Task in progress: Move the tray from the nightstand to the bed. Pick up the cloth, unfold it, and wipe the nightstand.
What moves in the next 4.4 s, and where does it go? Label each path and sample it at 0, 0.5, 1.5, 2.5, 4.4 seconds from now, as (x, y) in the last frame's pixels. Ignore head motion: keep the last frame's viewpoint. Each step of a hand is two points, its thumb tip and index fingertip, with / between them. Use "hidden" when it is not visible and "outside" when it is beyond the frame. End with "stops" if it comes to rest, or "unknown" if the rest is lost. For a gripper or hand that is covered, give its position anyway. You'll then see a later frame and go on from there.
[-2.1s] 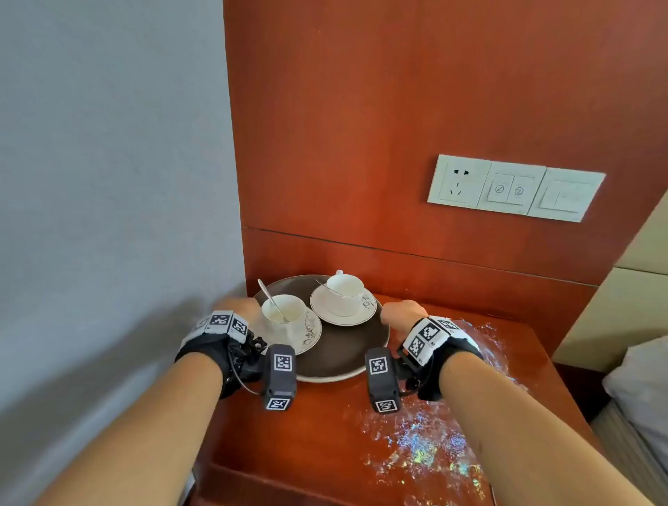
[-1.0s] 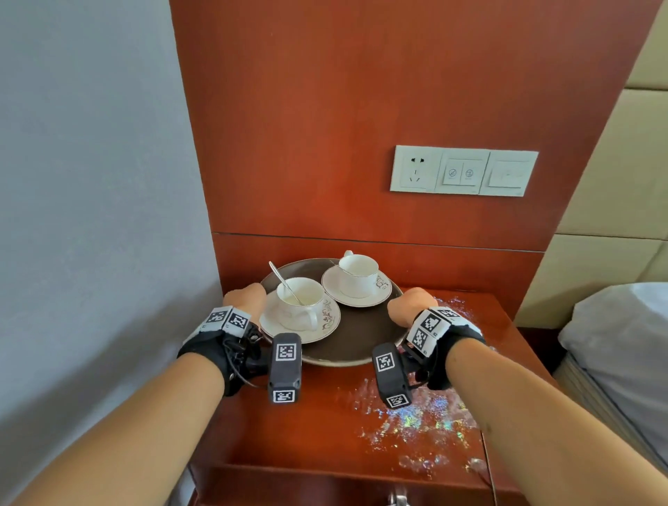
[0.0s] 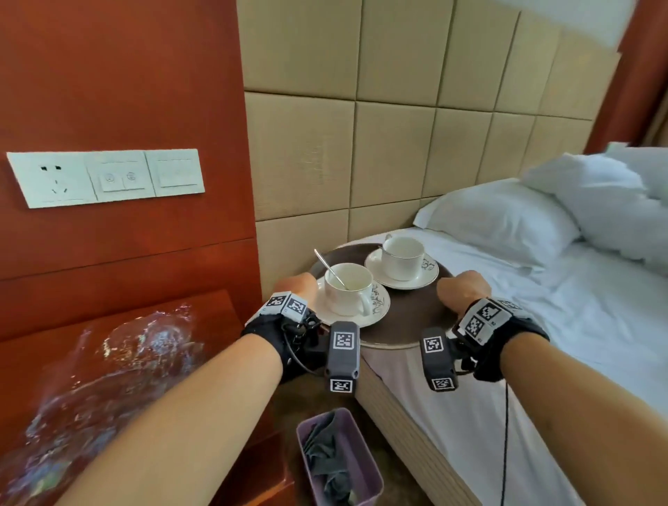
round brown tray with cups and saucers: (383, 295) (454, 303) (462, 293) (464, 265) (464, 265)
left hand: (310, 280)/(306, 284) (399, 284)/(392, 285) (430, 312)/(433, 303) (434, 267)/(413, 275) (323, 332)/(327, 340)
right hand: (446, 286)/(450, 294) (519, 309)/(521, 317) (490, 308)/(505, 319) (493, 275)/(497, 300) (355, 347)/(354, 348)

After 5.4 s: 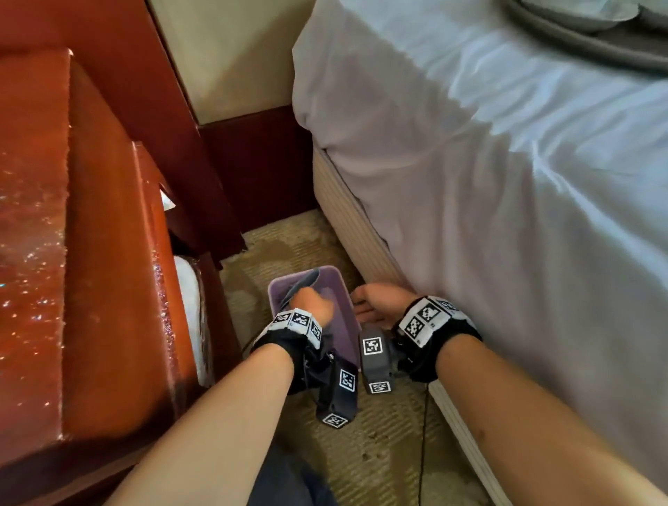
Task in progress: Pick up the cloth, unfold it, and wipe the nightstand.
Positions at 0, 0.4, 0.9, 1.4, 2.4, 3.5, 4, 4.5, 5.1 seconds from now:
grey-blue cleaning cloth: (301, 288) (308, 303) (306, 302) (335, 292) outside hidden hidden hidden hidden
left hand: (325, 299)/(322, 307) (308, 312)/(307, 315) (316, 316)/(314, 316) (320, 266)/(333, 276) unknown
right hand: (355, 300)/(351, 302) (325, 293)/(327, 301) (334, 299)/(335, 306) (328, 268)/(332, 277) unknown

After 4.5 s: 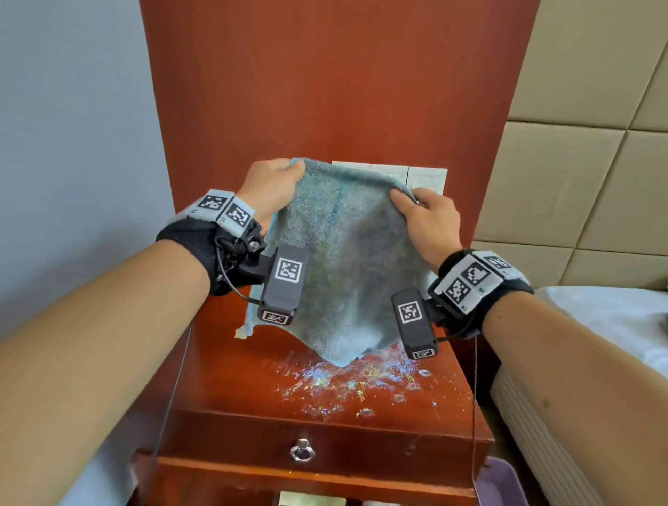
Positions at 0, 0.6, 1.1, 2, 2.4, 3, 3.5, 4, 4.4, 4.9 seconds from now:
grey-blue cleaning cloth: (342, 261) (349, 273) (356, 270) (347, 332) (353, 357) (348, 361) (349, 369) (344, 389) (347, 389) (347, 394)
left hand: (304, 161)/(295, 161) (350, 202)/(330, 171) (324, 202)/(328, 210) (307, 296)/(295, 281) (353, 349)/(346, 321) (351, 375)/(345, 343) (342, 360)/(339, 346) (341, 382)/(335, 377) (345, 380)/(348, 370) (348, 405)/(347, 382)
right hand: (395, 191)/(404, 217) (382, 190)/(375, 183) (388, 229)/(389, 224) (391, 300)/(405, 302) (354, 338)/(361, 317) (349, 365)/(360, 344) (361, 360)/(372, 366) (356, 378)/(364, 390) (362, 382)/(352, 360) (353, 403)/(350, 364)

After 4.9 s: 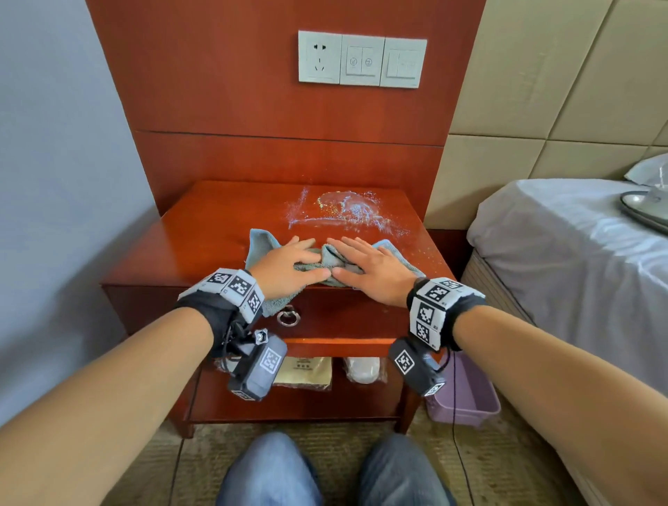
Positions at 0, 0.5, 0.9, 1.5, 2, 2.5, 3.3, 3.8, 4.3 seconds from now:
grey-blue cleaning cloth: (328, 265) (351, 256) (361, 239) (357, 216) (353, 214) (342, 207) (272, 206) (323, 215) (328, 214)
left hand: (329, 271)/(327, 258) (355, 264)/(345, 244) (365, 246)/(358, 231) (362, 220)/(356, 207) (353, 214)/(322, 203) (344, 211)/(315, 196) (271, 210)/(252, 193) (322, 221)/(295, 202) (327, 221)/(303, 202)
right hand: (333, 268)/(329, 239) (358, 258)/(360, 239) (369, 241)/(371, 226) (364, 217)/(364, 203) (366, 202)/(410, 205) (352, 209)/(367, 190) (276, 206)/(297, 194) (329, 215)/(359, 209) (328, 217)/(365, 209)

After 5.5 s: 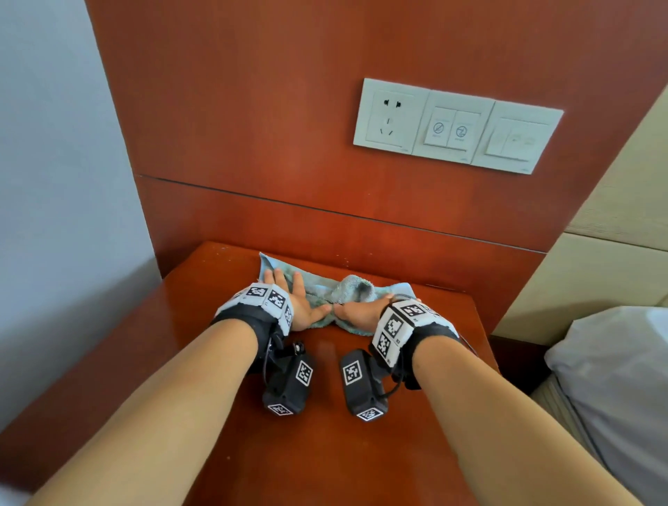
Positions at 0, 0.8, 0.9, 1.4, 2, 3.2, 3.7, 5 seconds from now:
grey-blue cleaning cloth: (334, 297) (360, 327) (324, 325) (235, 345) (384, 430) (173, 440) (142, 389) (374, 369)
left hand: (327, 306)/(292, 271) (352, 344)/(318, 294) (316, 343)/(285, 293) (221, 369)/(194, 310) (378, 473)/(336, 379) (149, 461)/(131, 383) (113, 408)/(93, 347) (360, 416)/(347, 347)
right hand: (332, 311)/(390, 298) (359, 344)/(424, 321) (320, 344)/(389, 318) (221, 375)/(301, 327) (384, 469)/(463, 412) (151, 486)/(258, 411) (115, 427)/(220, 352) (413, 420)/(431, 340)

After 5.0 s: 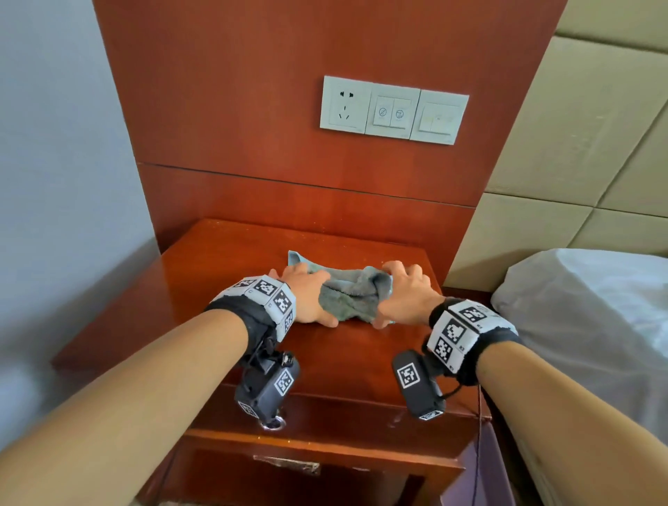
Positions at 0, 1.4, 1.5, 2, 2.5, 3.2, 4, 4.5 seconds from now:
grey-blue cleaning cloth: (347, 291) (341, 270) (339, 272) (334, 305) (338, 312) (366, 349) (183, 318) (280, 303)
left hand: (338, 321)/(326, 282) (295, 212)/(295, 214) (294, 214)/(291, 220) (297, 244)/(282, 243) (339, 326)/(336, 299) (372, 366)/(368, 337) (171, 323)/(173, 299) (270, 315)/(268, 292)
right hand: (376, 319)/(388, 269) (374, 228)/(375, 237) (370, 232)/(378, 241) (381, 257)/(406, 266) (346, 313)/(357, 292) (372, 361)/(398, 334) (171, 327)/(206, 296) (270, 318)/(295, 293)

